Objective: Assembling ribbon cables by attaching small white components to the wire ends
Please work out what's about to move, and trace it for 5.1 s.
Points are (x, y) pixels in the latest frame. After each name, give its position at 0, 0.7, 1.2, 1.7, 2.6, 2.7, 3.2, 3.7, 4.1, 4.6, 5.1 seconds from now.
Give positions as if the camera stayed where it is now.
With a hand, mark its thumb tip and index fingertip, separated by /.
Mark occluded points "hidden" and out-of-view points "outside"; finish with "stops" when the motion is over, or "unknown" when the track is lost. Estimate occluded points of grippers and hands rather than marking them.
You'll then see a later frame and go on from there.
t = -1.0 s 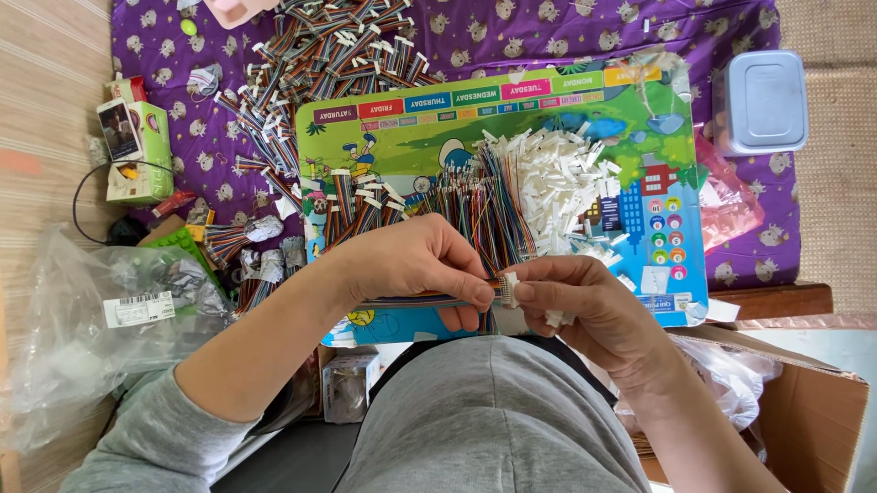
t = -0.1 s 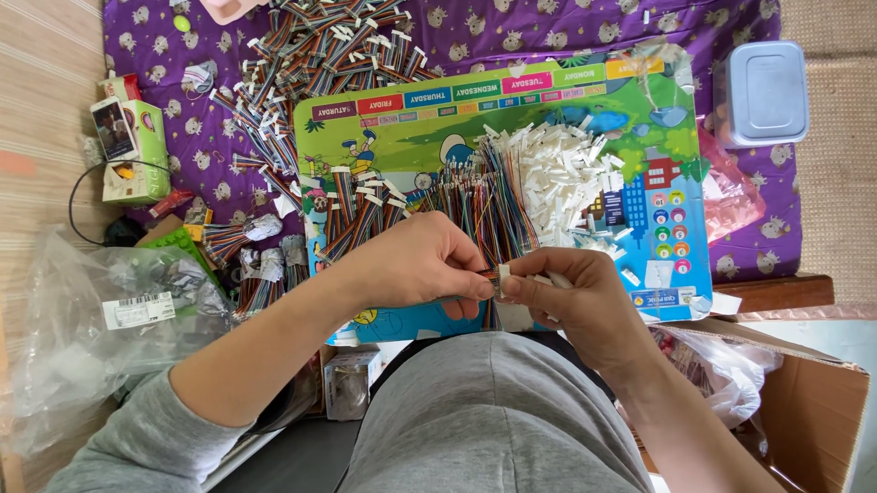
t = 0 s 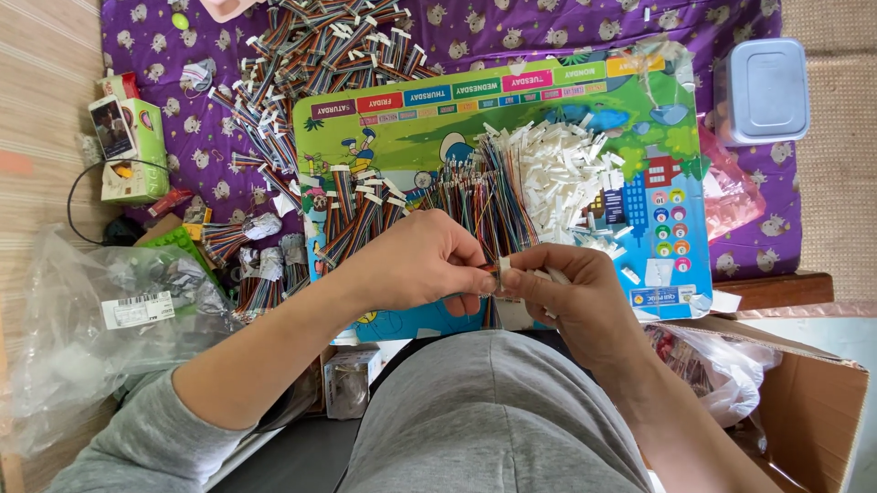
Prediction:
multicolored ribbon cable: (432, 285) (446, 274) (436, 275) (373, 216) stops
multicolored ribbon cable: hidden hidden hidden hidden (470, 221) (481, 230) (475, 228) (459, 238) (464, 290) (467, 297) (463, 297)
small white connector: (504, 273) (506, 267) (486, 267) (400, 173) stops
handful of white connectors: (552, 281) (550, 291) (529, 302) (532, 311) (539, 329) (536, 327) hidden hidden hidden hidden hidden
left hand: (488, 286)/(490, 300) (493, 274)/(489, 302) (472, 282)/(463, 304) (448, 261)/(442, 276) (475, 254)/(498, 262) (482, 259)/(491, 266) (504, 267)/(515, 262) (451, 189)/(470, 204) (504, 230)/(509, 247) (510, 263)/(514, 266) (501, 261)/(503, 270)
right hand: (508, 282)/(503, 271) (505, 274)/(501, 264) (486, 273)/(484, 267) (474, 274)/(473, 279) (493, 290)/(490, 301) (504, 277)/(505, 307) (495, 289)/(510, 325) (500, 305)/(509, 333) (523, 232)/(507, 257) (507, 224)/(488, 232) (498, 220)/(480, 228)

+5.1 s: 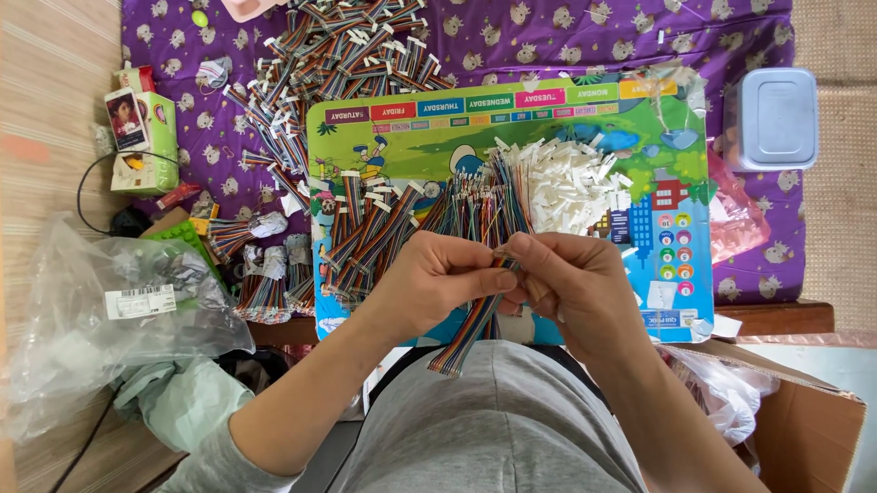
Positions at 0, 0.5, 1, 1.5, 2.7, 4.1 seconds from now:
multicolored ribbon cable: (476, 312) (456, 308) (440, 309) (429, 312) (431, 314) (439, 318)
small white connector: hidden hidden (520, 265) (516, 301) (525, 305) (525, 306)
handful of white connectors: hidden (552, 311) (548, 302) (560, 312) (576, 317) (583, 309)
left hand: (515, 279)/(517, 288) (513, 272)/(512, 278) (504, 302)/(509, 310) (505, 317)/(507, 322) (501, 326)/(500, 329) (504, 321)/(510, 330)
right hand: (514, 238)/(495, 245) (521, 236)/(502, 242) (522, 277)/(506, 252) (515, 312)/(505, 293) (537, 317)/(527, 293) (528, 315)/(521, 301)

